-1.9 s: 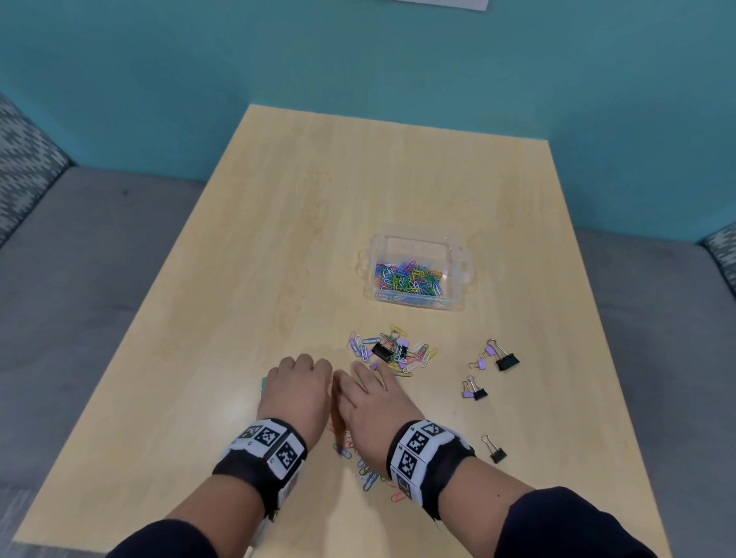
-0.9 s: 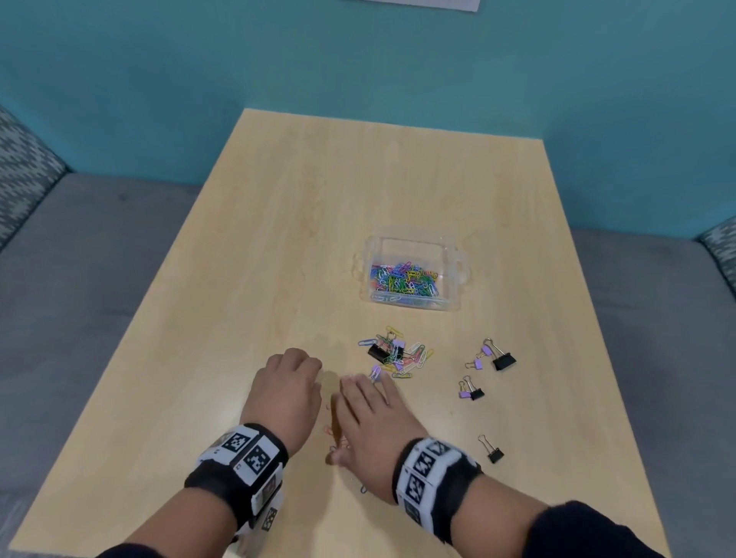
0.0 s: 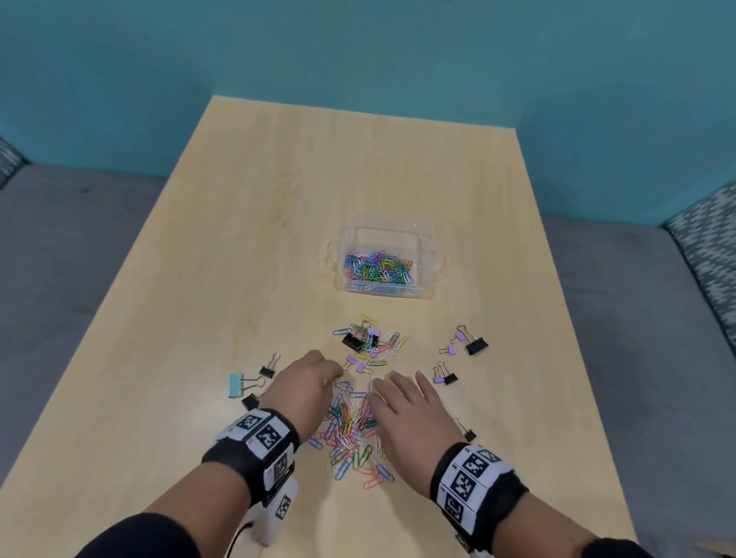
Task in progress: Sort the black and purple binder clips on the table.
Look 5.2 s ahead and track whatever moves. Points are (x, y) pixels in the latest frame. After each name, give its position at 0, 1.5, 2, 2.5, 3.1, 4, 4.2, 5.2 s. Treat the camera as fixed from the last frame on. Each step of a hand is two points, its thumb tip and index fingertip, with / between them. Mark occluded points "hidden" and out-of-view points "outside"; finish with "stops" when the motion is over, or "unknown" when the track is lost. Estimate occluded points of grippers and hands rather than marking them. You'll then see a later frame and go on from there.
large black binder clip: (353, 342) (353, 342) (353, 342) (353, 342) (353, 342) (353, 346) (342, 352) (339, 362)
small black binder clip: (374, 341) (374, 341) (374, 341) (392, 355) (402, 360) (429, 350) stops
small purple binder clip: (351, 360) (284, 352) stops
bunch of colored paper clips: (348, 433) (356, 430) (367, 434) (361, 428) stops
left hand: (324, 383)/(343, 375) (310, 424)/(327, 388) (334, 417)/(361, 375) (339, 405)/(354, 390) (342, 374)/(342, 377) (331, 391)/(351, 361) (319, 393)/(340, 364) (342, 347)/(335, 357)
right hand: (386, 437)/(373, 402) (384, 428)/(381, 387) (401, 427)/(388, 394) (424, 409)/(408, 386) (409, 362)/(408, 355) (375, 405)/(379, 370) (389, 364)/(376, 329) (399, 361)/(385, 346)

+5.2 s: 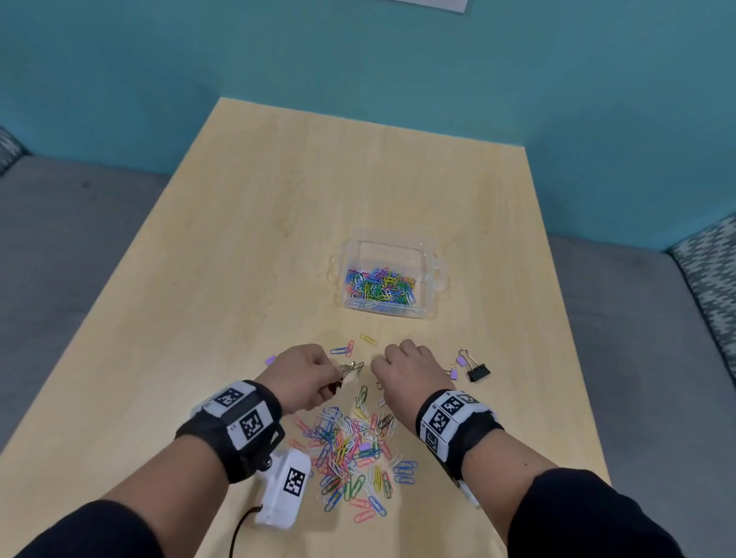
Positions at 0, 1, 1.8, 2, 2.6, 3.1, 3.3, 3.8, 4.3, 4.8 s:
large black binder clip: (335, 385) (311, 379) (265, 372) stops
small purple binder clip: hidden hidden hidden hidden (367, 456) hidden hidden hidden (378, 456) (398, 435)
bunch of colored paper clips: (351, 451) (351, 451) (351, 451) (337, 467) (365, 460) (357, 458) (352, 458) (344, 461) stops
left hand: (339, 370)/(331, 380) (308, 375)/(309, 380) (304, 427)/(318, 404) (295, 420)/(312, 387) (324, 474)/(333, 431) (317, 497)/(339, 460) (314, 498)/(332, 462) (307, 490)/(321, 461) (306, 485)/(318, 462) (298, 500)/(310, 473)
right hand: (398, 385)/(384, 369) (367, 380)/(359, 382) (342, 381)/(344, 338) (333, 435)/(345, 379) (404, 453)/(397, 407) (395, 504)/(376, 473) (376, 470)/(379, 464) (380, 449)/(367, 428) (372, 453)/(378, 448) (379, 472)/(379, 451)

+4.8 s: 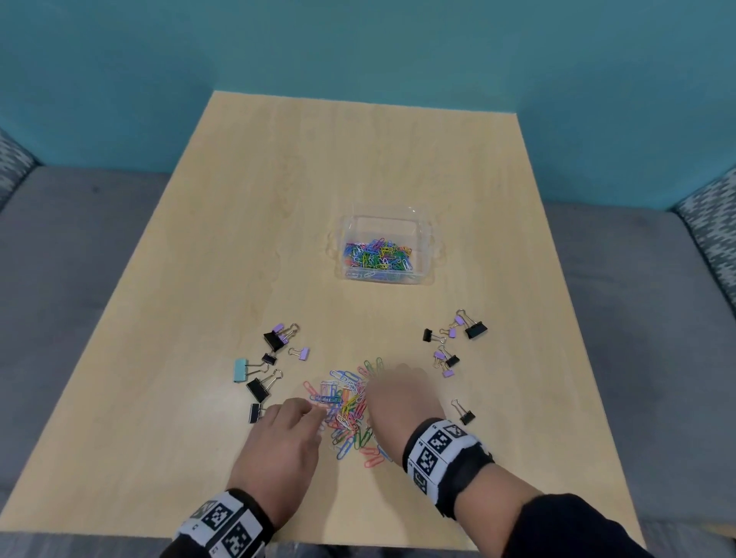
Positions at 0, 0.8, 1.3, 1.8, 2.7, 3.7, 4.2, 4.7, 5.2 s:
small purple binder clip: (401, 388) (428, 360) stops
bunch of colored paper clips: (347, 408) (361, 407) (359, 410) (366, 394) (363, 399) (362, 398) (361, 399) (370, 391) (370, 391)
left hand: (311, 446)/(321, 425) (364, 454)/(351, 379) (323, 426)/(348, 408) (332, 398)/(341, 396) (353, 245)/(358, 234) (347, 396)/(356, 391) (341, 382)/(346, 387) (354, 293)/(354, 289) (348, 278)/(354, 265)
right hand: (386, 423)/(385, 405) (379, 444)/(375, 378) (393, 403)/(374, 384) (399, 389)/(383, 381) (412, 246)/(409, 237) (393, 401)/(371, 387) (389, 379)/(388, 381) (406, 311)/(408, 307) (414, 286)/(409, 271)

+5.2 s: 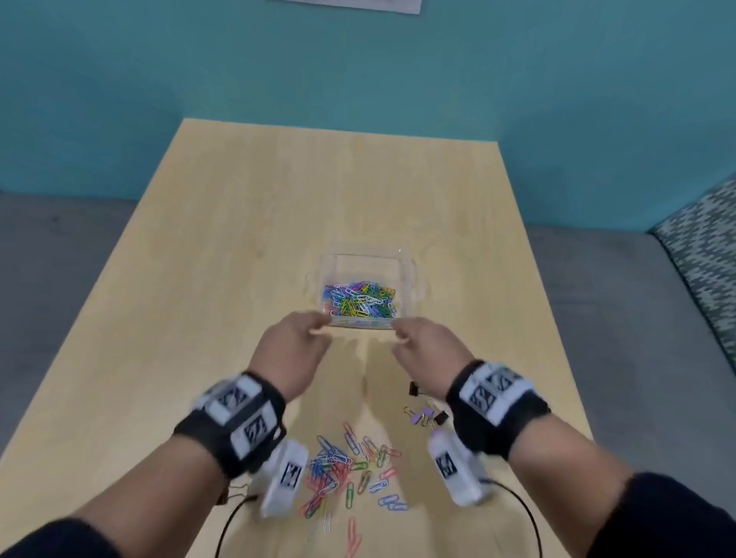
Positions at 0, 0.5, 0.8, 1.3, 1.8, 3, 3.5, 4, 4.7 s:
bunch of colored paper clips: (347, 472) (340, 487) (345, 494) (342, 453) (343, 454) (340, 476) (347, 484) (345, 438) (345, 443)
left hand: (325, 333)/(332, 317) (329, 549)/(317, 474) (347, 521)/(328, 446) (312, 461)/(324, 459) (324, 434)/(325, 442) (320, 526)/(321, 482) (348, 502)/(337, 441) (321, 440)/(327, 439) (329, 408)/(328, 412)
right hand: (398, 341)/(392, 321) (392, 526)/(370, 467) (371, 502)/(366, 444) (381, 461)/(356, 445) (374, 432)/(368, 435) (369, 506)/(352, 458) (348, 506)/(356, 437) (387, 458)/(363, 433) (375, 407)/(375, 409)

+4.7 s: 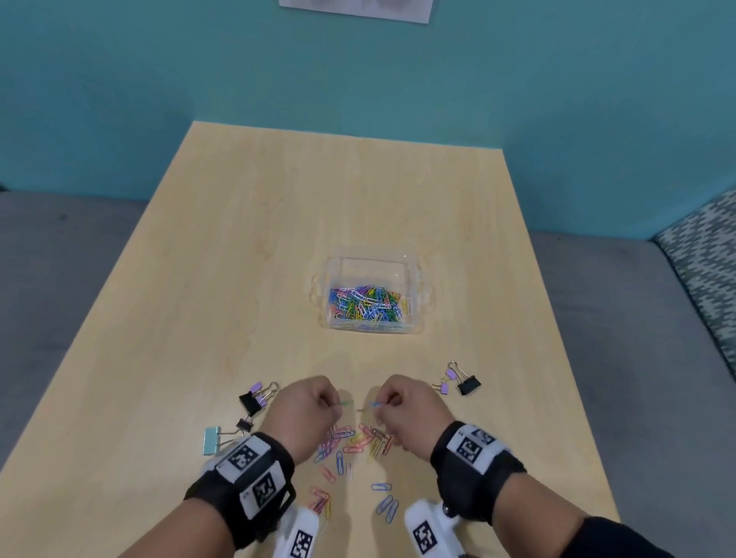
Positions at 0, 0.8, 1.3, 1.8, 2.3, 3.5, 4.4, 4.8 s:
bunch of colored paper clips: (351, 445) (354, 445) (343, 475) (351, 458) (357, 455) (347, 457) (349, 452) (361, 460)
left hand: (335, 411)/(335, 414) (339, 448)/(344, 428) (313, 547)/(313, 459) (320, 466)/(337, 454) (304, 470)/(328, 449) (325, 477)/(336, 449) (332, 460)/(338, 456) (328, 439)/(330, 445)
right hand: (381, 410)/(380, 413) (375, 444)/(368, 421) (394, 524)/(384, 448) (393, 466)/(364, 446) (384, 445)/(373, 442) (373, 501)/(366, 450) (384, 465)/(360, 447) (382, 439)/(380, 446)

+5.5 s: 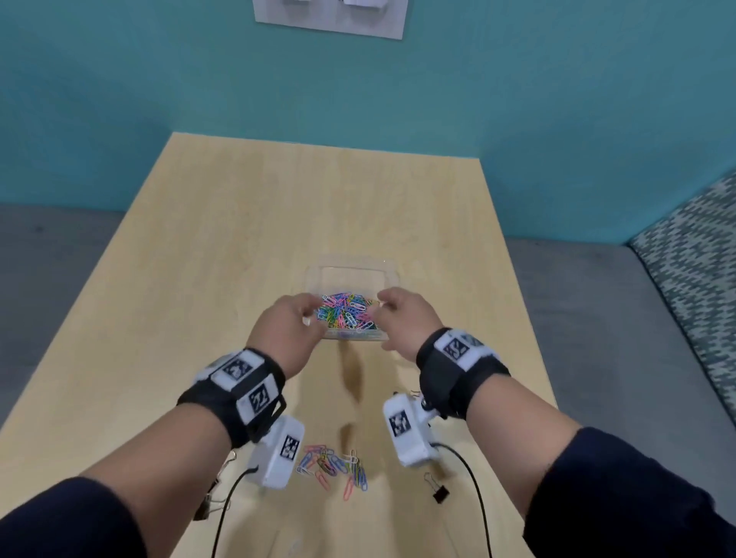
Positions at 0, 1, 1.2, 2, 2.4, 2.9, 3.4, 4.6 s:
bunch of colored paper clips: (333, 466) (330, 462) (329, 458) (319, 456) (319, 456) (317, 459) (319, 448) (320, 444)
left hand: (324, 324)/(323, 306) (311, 458)/(321, 457) (316, 455)/(321, 455) (319, 371)/(308, 381) (318, 311)/(315, 300) (313, 502)/(309, 463) (303, 449)/(305, 453) (302, 446)/(302, 447)
right hand: (367, 308)/(374, 297) (366, 475)/(339, 451) (367, 471)/(343, 448) (376, 374)/(370, 371) (373, 304)/(371, 300) (336, 475)/(334, 440) (352, 458)/(331, 451) (368, 444)/(351, 442)

